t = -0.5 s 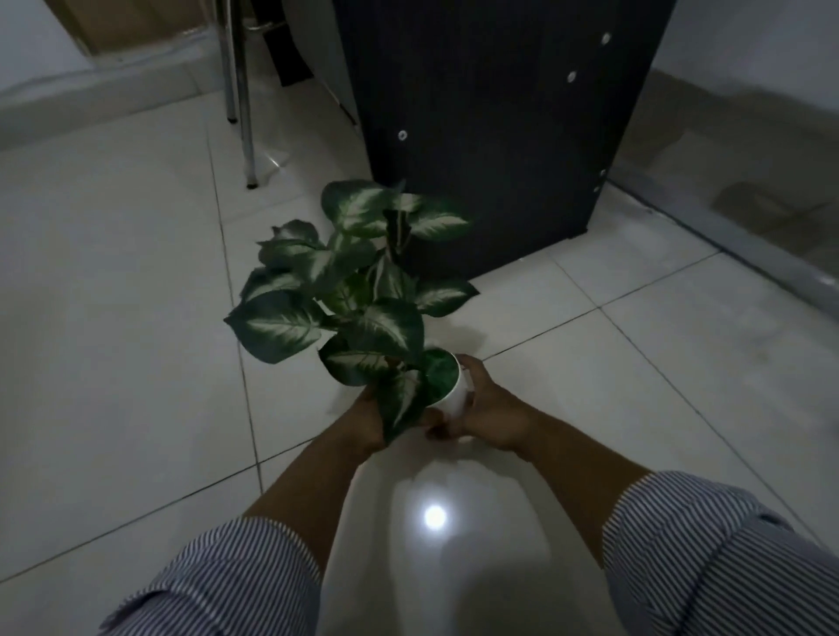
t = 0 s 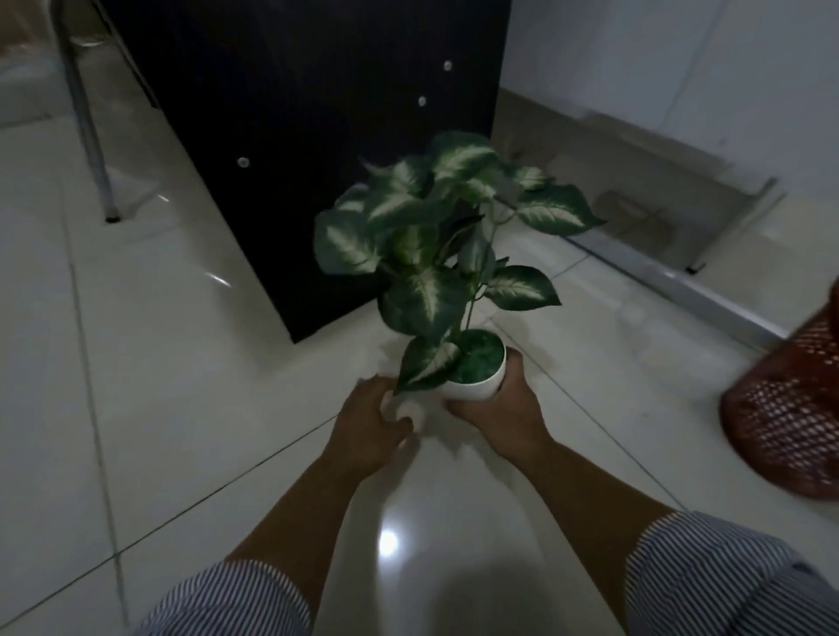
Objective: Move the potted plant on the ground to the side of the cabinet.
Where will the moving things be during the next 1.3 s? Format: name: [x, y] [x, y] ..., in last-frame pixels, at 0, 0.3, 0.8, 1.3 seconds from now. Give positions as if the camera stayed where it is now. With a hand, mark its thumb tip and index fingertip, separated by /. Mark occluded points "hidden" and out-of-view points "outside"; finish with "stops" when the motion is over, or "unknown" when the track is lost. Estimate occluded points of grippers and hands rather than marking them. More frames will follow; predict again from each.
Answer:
leafy plant in a white pot: [456, 269] [493, 245] [473, 213] [458, 230]
left hand: [416, 417]/[398, 380] [440, 441]/[402, 368] [452, 419]/[409, 342] [445, 405]/[409, 346]
right hand: [444, 408]/[487, 348] [467, 361]/[518, 318] [438, 313]/[485, 288] [461, 351]/[484, 317]

